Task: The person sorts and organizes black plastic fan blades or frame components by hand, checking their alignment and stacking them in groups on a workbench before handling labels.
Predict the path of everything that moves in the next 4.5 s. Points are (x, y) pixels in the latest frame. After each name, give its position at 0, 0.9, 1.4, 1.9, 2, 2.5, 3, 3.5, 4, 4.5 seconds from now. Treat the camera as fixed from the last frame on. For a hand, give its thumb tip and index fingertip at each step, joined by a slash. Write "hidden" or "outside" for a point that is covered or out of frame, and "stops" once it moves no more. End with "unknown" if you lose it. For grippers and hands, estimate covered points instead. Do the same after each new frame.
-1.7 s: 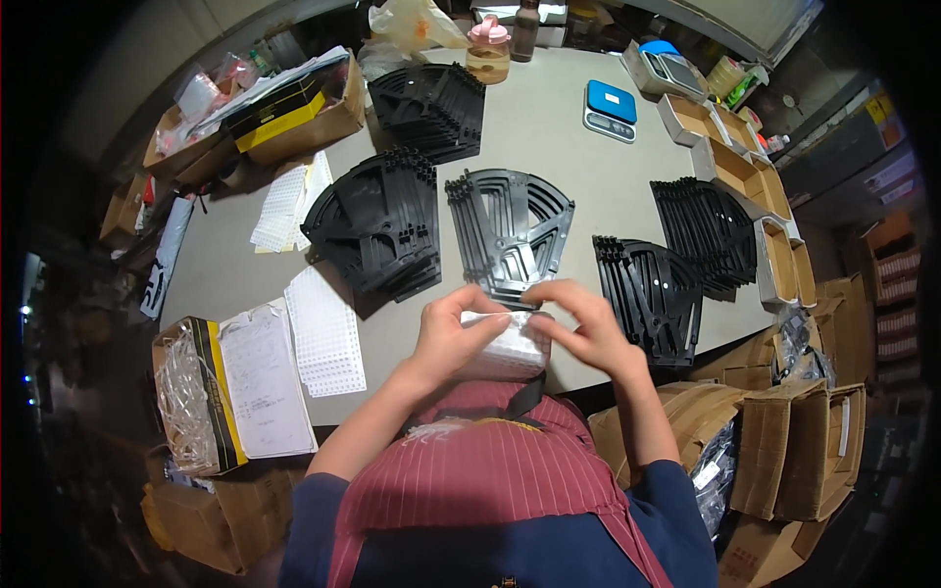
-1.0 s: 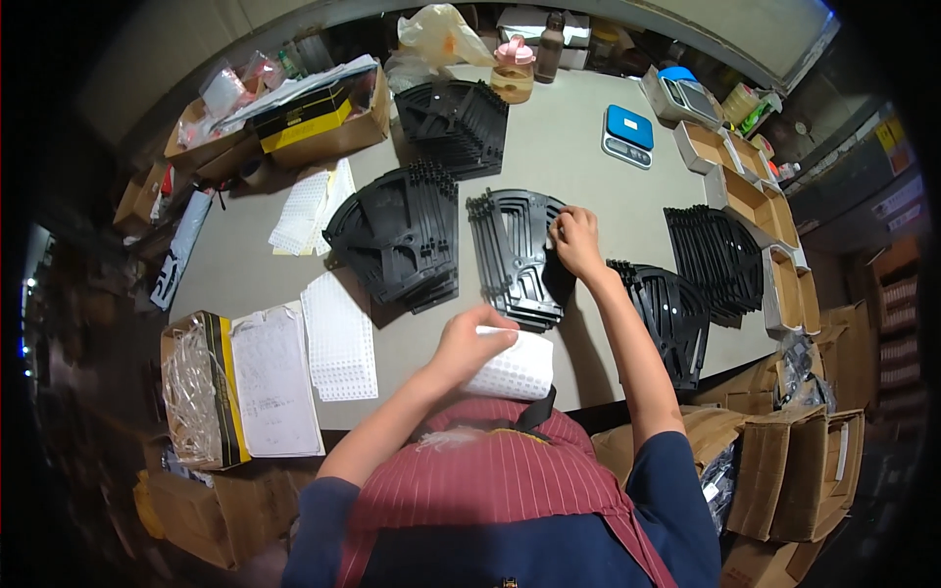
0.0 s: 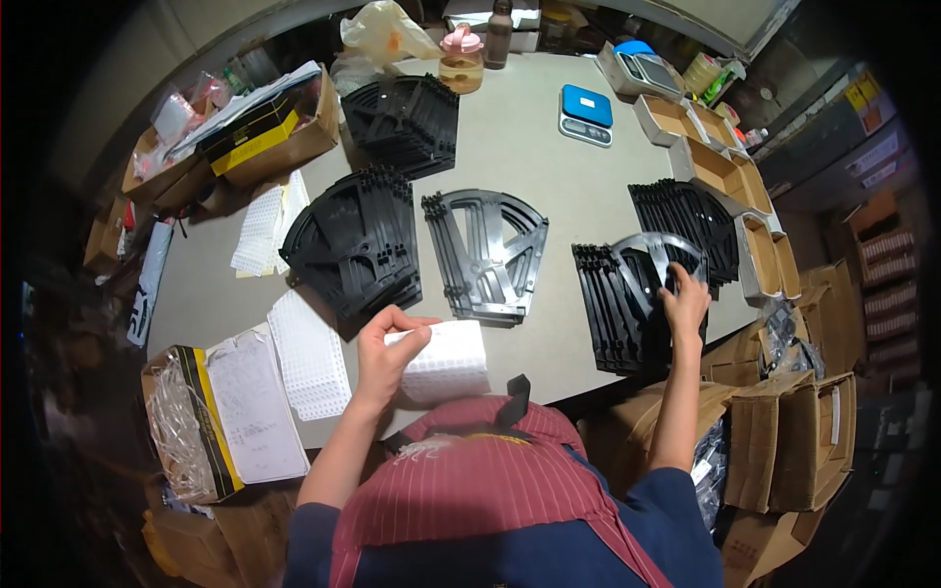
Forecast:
white sticker sheet: (443, 362) (466, 369) (461, 364) (431, 366) (421, 368) (425, 370) (460, 366) (427, 376) (457, 373) (454, 355)
black fan-shaped plastic frame: (657, 294) (639, 302) (639, 302) (639, 302) (639, 302) hidden hidden hidden hidden hidden
black fan-shaped plastic frame: (494, 254) (494, 254) (494, 254) (494, 254) (494, 254) (605, 246) (646, 298) (653, 298) (653, 298) hidden
black fan-shaped plastic frame: hidden hidden hidden hidden hidden (484, 255) (484, 255) (484, 255) (505, 242) (656, 296)
left hand: (428, 332)/(421, 334) (456, 334)/(454, 322) (462, 323)/(456, 318) (421, 327)/(422, 328) (409, 330)/(409, 330) (417, 334)/(416, 336) (464, 335)/(463, 331) (423, 347)/(422, 344) (455, 346)/(450, 342) (455, 328)/(453, 322)
right hand: (660, 290)/(670, 263) (482, 345)/(479, 339) (494, 334)/(480, 323) (499, 222)/(504, 217) (501, 217)/(513, 212) (602, 240)/(624, 245) (612, 261)/(627, 255) (497, 224)/(496, 217) (514, 241)/(535, 237) (660, 297)/(675, 291)

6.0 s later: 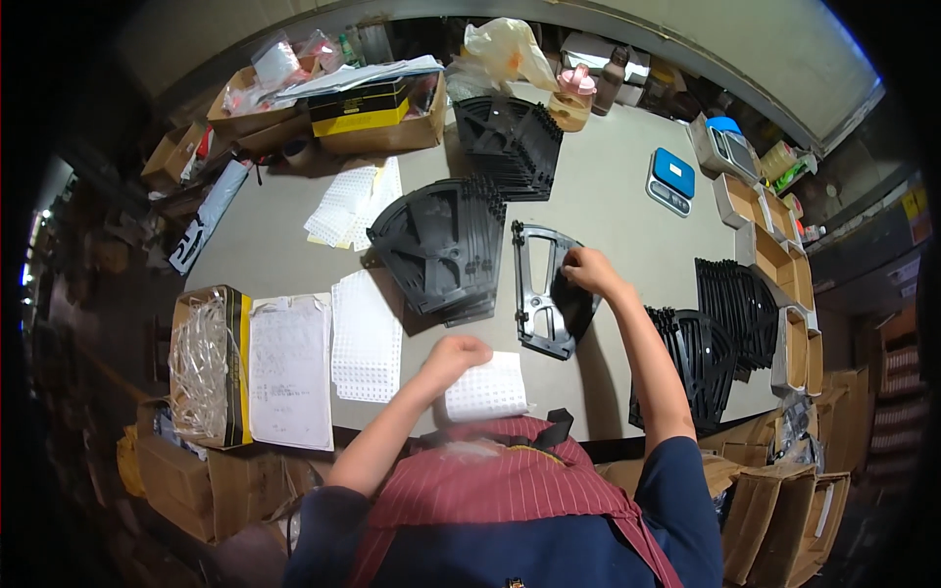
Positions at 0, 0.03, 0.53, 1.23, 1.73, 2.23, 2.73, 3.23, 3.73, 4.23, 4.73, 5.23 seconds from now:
white sticker sheet: (485, 388) (486, 388) (492, 390) (482, 386) (489, 385) (493, 386) (481, 385) (494, 376) (538, 351) (526, 351) (531, 350) (519, 351)
black fan-shaped plastic frame: (556, 288) (556, 288) (565, 286) (702, 364) (703, 366) (703, 366) hidden hidden hidden hidden hidden hidden
black fan-shaped plastic frame: hidden hidden hidden (548, 287) (548, 287) (549, 286) (710, 312) (696, 365) (704, 358) stops
left hand: (487, 355)/(489, 358) (487, 357)/(489, 360) (489, 361)/(489, 362) (483, 356)/(484, 359) (486, 355)/(485, 356) (490, 355)/(486, 355) (482, 353)/(482, 356) (492, 348)/(497, 341) (521, 360)/(532, 319) (497, 333)/(511, 329) (506, 345)/(519, 334) (508, 362)/(519, 345)
right hand: (564, 272)/(568, 267) (563, 272)/(567, 266) (557, 277)/(581, 282) (702, 359)/(720, 361) (560, 271)/(559, 261) (542, 286)/(562, 288) (708, 325)/(724, 325) (693, 354)/(711, 349) (557, 333)/(541, 333) (565, 318)/(553, 315) (586, 301)/(573, 303) (532, 354)/(538, 305)

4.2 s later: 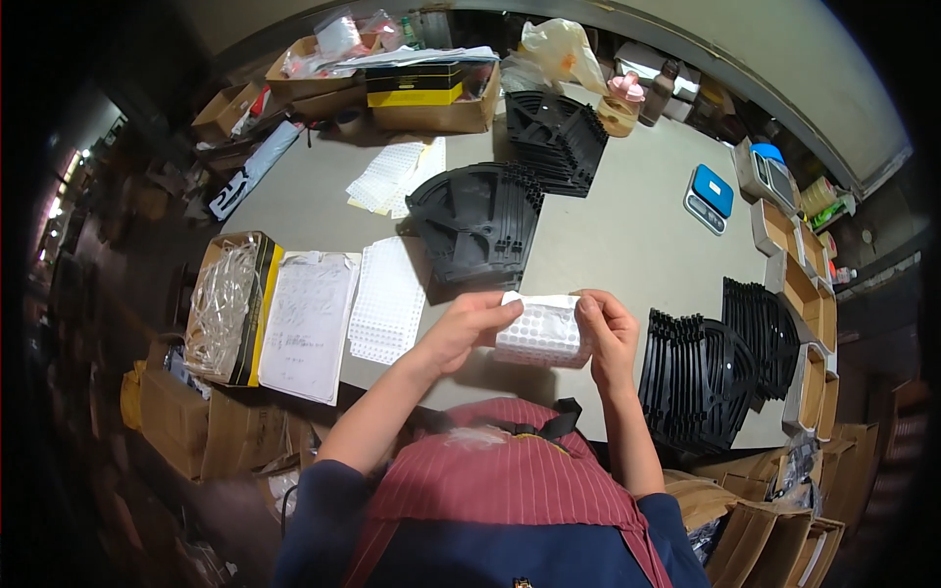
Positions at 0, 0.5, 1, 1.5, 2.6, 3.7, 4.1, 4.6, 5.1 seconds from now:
white sticker sheet: (543, 329) (548, 331) (537, 330) (486, 314) (441, 344) (396, 325) (400, 337) (400, 382) (407, 358)
stack of white sticker sheets: (388, 301) (388, 301) (388, 301) (388, 301) (388, 301) (388, 301) (395, 333) (397, 374) (410, 357)
left hand: (517, 305)/(532, 306) (524, 319)/(539, 313) (524, 338)/(538, 325) (461, 335)/(471, 314) (392, 357)/(377, 324) (406, 355)/(394, 315) (393, 380)/(361, 326) (387, 396)/(371, 387) (402, 381)/(390, 359)
right hand: (586, 301)/(575, 298) (610, 291)/(597, 292) (548, 333)/(562, 285) (508, 335)/(533, 273) (469, 346)/(460, 315) (521, 338)/(520, 324) (436, 358)/(432, 347) (450, 381)/(444, 370) (443, 367)/(444, 340)

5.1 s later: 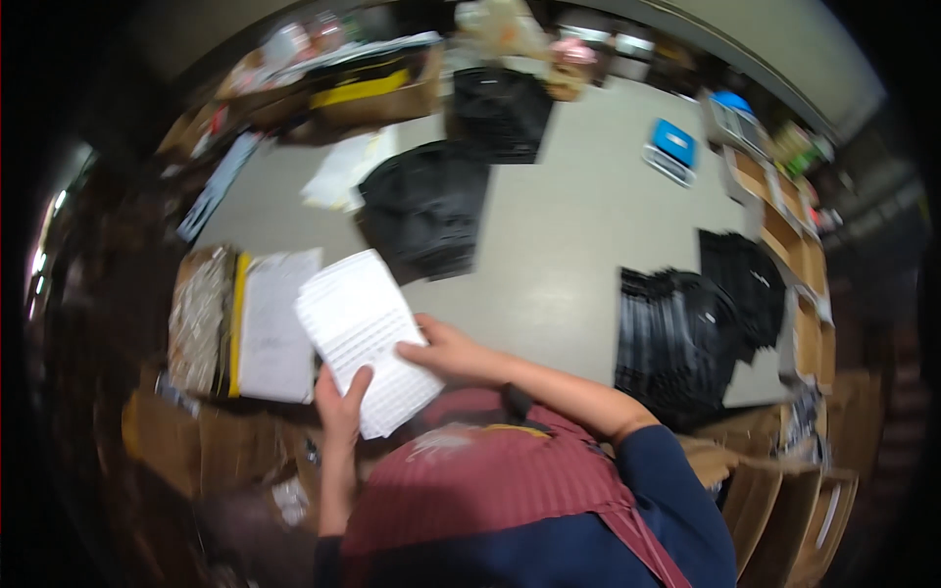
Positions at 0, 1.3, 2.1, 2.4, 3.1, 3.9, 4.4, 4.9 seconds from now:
white sticker sheet: (370, 345) (721, 391) (745, 367) (730, 371) stops
stack of white sticker sheets: (368, 343) (727, 391) (747, 367) (730, 371) stops
black fan-shaped plastic frame: (703, 335) (693, 309) (708, 260) (704, 254) (717, 254) (700, 244) stops
stack of black fan-shaped frames: (675, 341) (670, 307) (692, 260) (685, 255) (696, 256) (683, 248) stops
stack of black fan-shaped frames: (425, 207) (425, 207) (425, 207) (425, 207) (425, 207) (425, 207) (396, 227) (401, 230)
black fan-shaped plastic frame: (409, 209) (409, 209) (409, 209) (409, 209) (409, 209) (412, 211) (385, 235) (394, 236)
small white sticker sheet: (338, 172) (338, 172) (338, 172) (338, 172) (338, 172) (338, 172) (322, 168) (279, 204)
left hand: (366, 369)/(353, 349) (624, 387)/(672, 352) (629, 332)/(649, 276) (505, 364)/(510, 321) (378, 342)/(377, 318) (360, 175)/(326, 155) (324, 190)/(306, 181) (275, 217)/(278, 215)
right hand: (402, 349)/(404, 323) (725, 398)/(733, 409) (717, 354)/(750, 355) (624, 316)/(631, 294) (635, 289)/(639, 260) (455, 222)/(497, 207) (437, 246)/(471, 223) (447, 238)/(472, 226)

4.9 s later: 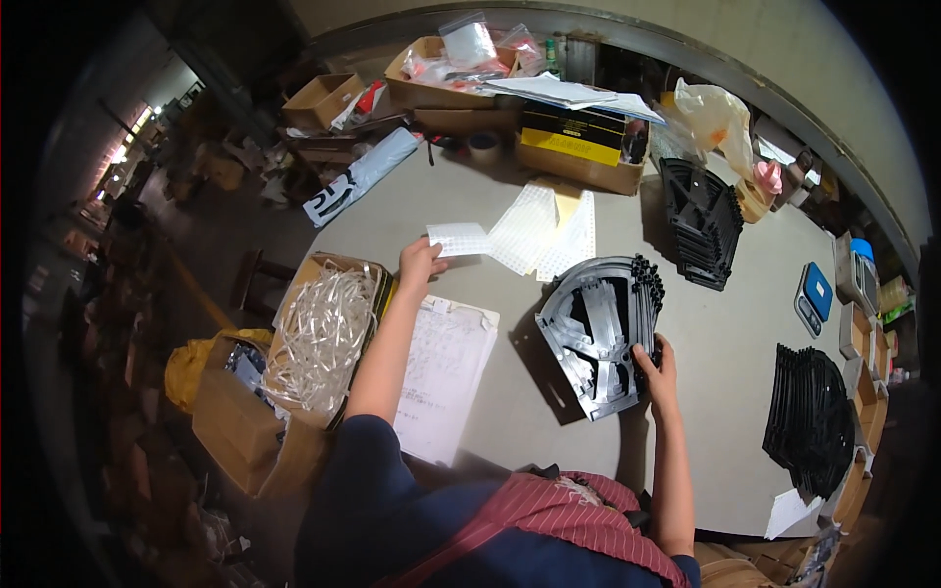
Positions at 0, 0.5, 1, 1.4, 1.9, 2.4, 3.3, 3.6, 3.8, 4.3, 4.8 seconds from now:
small white sticker sheet: (459, 240) (443, 267) stops
white sticker sheet: (523, 229) (523, 229) (480, 231) (544, 301) (590, 356) (575, 382) (559, 433) (544, 436) (554, 423) (517, 401) (485, 301)
left hand: (443, 248)/(443, 243) (508, 260)/(476, 235) (473, 257)/(467, 255) (505, 316)/(523, 308) (556, 398)/(571, 359) (555, 404)/(572, 379) (545, 410)/(551, 396) (541, 408)/(541, 395) (539, 402)/(536, 396) (514, 366)/(513, 364) (451, 277)/(453, 278)
right hand: (636, 349)/(652, 337) (644, 355)/(662, 343) (647, 364)/(669, 337) (579, 370)/(585, 326) (569, 399)/(577, 359) (573, 411)/(586, 367) (563, 418)/(557, 391) (566, 414)/(563, 390) (567, 402)/(572, 387) (575, 361)/(571, 349) (604, 301)/(620, 302)

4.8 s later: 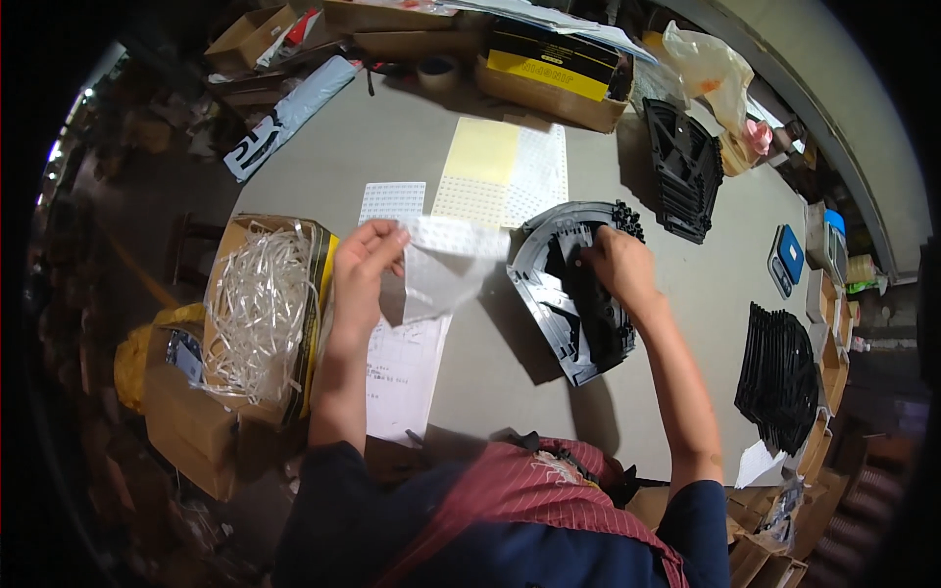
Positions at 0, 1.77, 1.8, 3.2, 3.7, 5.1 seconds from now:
black fan-shaped plastic frame: hidden (571, 280) (575, 277) (701, 372) stops
small white sticker sheet: (391, 204) (391, 217) (392, 213) (728, 405) (704, 433) (635, 446)
white sticker sheet: (450, 265) (485, 167) stops
left hand: (403, 234)/(405, 234) (386, 216)/(373, 202) (384, 212)/(372, 198) (667, 380)/(673, 339) (657, 399)/(669, 365) (597, 421)/(603, 399)
right hand: (581, 253)/(599, 253) (567, 278)/(594, 274) (566, 280)/(593, 275) (656, 406)/(705, 363) (659, 435)/(699, 386) (608, 430)/(617, 385)

